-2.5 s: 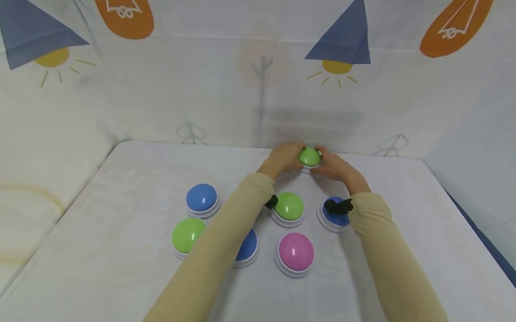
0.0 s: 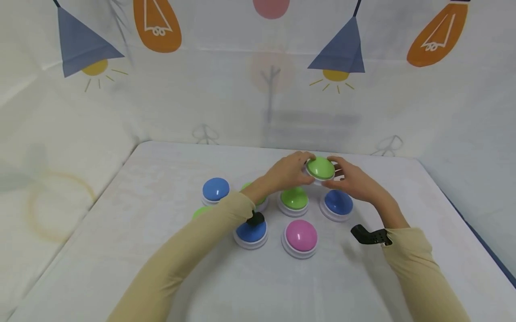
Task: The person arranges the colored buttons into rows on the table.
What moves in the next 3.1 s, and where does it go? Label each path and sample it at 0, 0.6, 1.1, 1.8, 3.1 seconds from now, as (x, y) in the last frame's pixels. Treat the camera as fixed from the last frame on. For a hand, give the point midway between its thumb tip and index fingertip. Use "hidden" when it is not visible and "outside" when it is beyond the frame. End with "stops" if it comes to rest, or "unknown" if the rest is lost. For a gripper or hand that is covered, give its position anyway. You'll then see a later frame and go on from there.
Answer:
green push button with white base: (321, 170) (340, 191) (353, 218) (356, 247) (354, 246)
left hand: (317, 170) (336, 192) (349, 219) (352, 247) (348, 245)
right hand: (327, 172) (349, 195) (363, 223) (364, 252) (362, 247)

